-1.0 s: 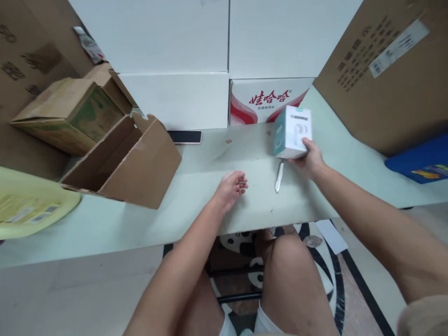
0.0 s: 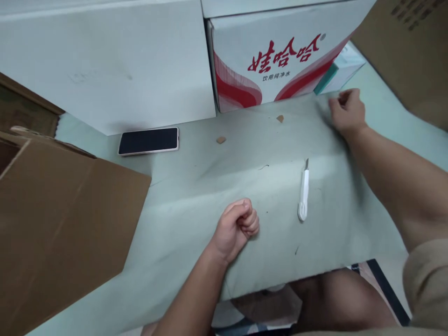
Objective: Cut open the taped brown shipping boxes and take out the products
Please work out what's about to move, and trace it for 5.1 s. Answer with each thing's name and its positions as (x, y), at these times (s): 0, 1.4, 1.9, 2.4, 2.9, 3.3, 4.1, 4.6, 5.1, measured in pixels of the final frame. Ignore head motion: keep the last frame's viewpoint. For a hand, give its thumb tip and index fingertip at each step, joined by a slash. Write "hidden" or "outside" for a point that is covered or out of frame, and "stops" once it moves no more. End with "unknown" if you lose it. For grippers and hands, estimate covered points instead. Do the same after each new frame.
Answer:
plain open brown cardboard box: (63, 224) (192, 181) (427, 124) (397, 65) (362, 57) stops
brown shipping box with green print: (28, 110) (28, 110) (28, 110) (28, 110) (28, 110) (28, 110) (11, 112) (2, 125) (33, 180)
left hand: (254, 205)/(239, 220) (227, 250)/(206, 274) (245, 234)/(227, 256) (241, 214)/(228, 227) (237, 213)/(226, 226) (217, 230)/(203, 250) (159, 265)/(133, 285) (151, 271)/(126, 296) outside
right hand: (326, 108)/(329, 103) (327, 227)/(324, 190) outside outside/(428, 69) (300, 132)/(293, 138) (197, 162)/(204, 161) outside outside outside/(36, 174)

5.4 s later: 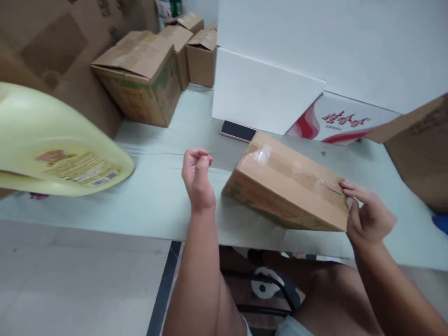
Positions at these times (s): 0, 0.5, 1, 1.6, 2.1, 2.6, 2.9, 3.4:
brown shipping box with green print: (288, 185) (308, 190) (354, 196) (355, 197) (356, 194) stops
white utility knife: hidden hidden hidden outside (423, 209) (409, 208) (397, 200) (407, 212)
left hand: (206, 157)/(207, 161) (302, 181)/(285, 160) (314, 184)/(296, 163) (305, 188)/(293, 168) (308, 190)/(293, 168) stops
right hand: (348, 194)/(338, 192) (339, 206)/(336, 198) (355, 207)/(348, 200) outside (445, 229)/(393, 210) (420, 210)/(379, 203) (377, 193)/(371, 198) (393, 203)/(383, 205)

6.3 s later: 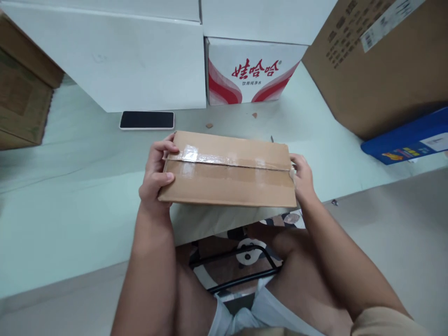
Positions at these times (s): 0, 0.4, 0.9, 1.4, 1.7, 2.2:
brown shipping box with green print: (227, 170) (222, 163) (216, 169) (222, 182) (234, 178) (217, 187)
left hand: (174, 179)/(173, 152) (155, 165)/(147, 148) (153, 154)/(143, 159) (176, 203)/(177, 185) (178, 185)/(180, 173) (201, 218)/(203, 181)
right hand: (284, 163)/(279, 158) (291, 166)/(279, 151) (296, 154)/(278, 175) (295, 199)/(244, 194) (323, 185)/(304, 197) (262, 207)/(248, 183)

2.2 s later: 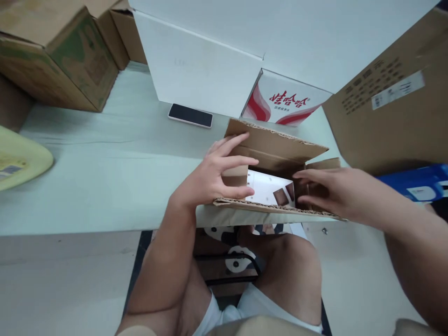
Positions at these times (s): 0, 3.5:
brown shipping box with green print: (277, 173) (173, 112)
white Super Meal product box: (270, 189) (275, 111)
left hand: (254, 194)/(258, 169) (265, 132)/(254, 116)
right hand: (291, 201)/(281, 181) (290, 151)/(295, 133)

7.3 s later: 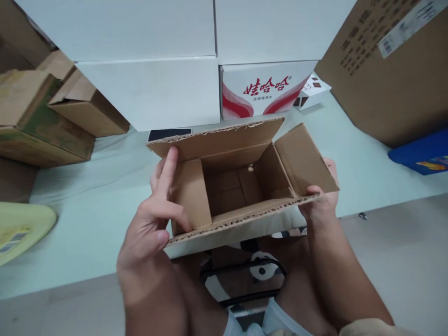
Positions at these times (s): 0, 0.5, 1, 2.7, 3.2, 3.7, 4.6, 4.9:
brown shipping box with green print: (234, 182) (235, 181) (235, 180) (384, 135) (347, 101) (321, 100) stops
taped brown coconut-print shipping box: (38, 119) (38, 119) (38, 119) (38, 119) (38, 119) (38, 119) (46, 126) (49, 123)

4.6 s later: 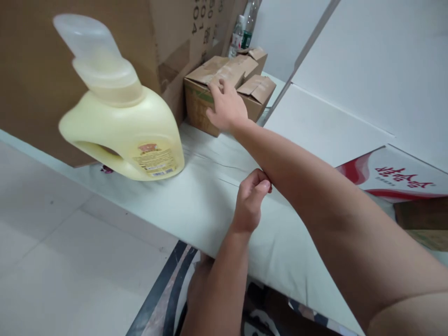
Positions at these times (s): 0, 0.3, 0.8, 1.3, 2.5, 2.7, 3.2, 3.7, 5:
white utility knife: (415, 265) (415, 265) (415, 265) (415, 265) (415, 265) (415, 265) (395, 252) outside outside
taped brown coconut-print shipping box: (211, 93) (210, 93) (219, 114) (364, 249) outside outside (442, 276) outside outside
left hand: (267, 179)/(266, 191) (258, 179)/(260, 193) (249, 179)/(253, 189) (292, 194)/(293, 178) (355, 235)/(351, 205) (356, 236)/(349, 205) (353, 238)/(347, 205) (377, 257)/(355, 217) (382, 269)/(366, 226)
right hand: (203, 98)/(209, 87) (205, 106)/(205, 95) (239, 133)/(230, 123) (414, 287)/(422, 272) outside/(431, 259) outside/(428, 258) (385, 266)/(387, 251) outside outside

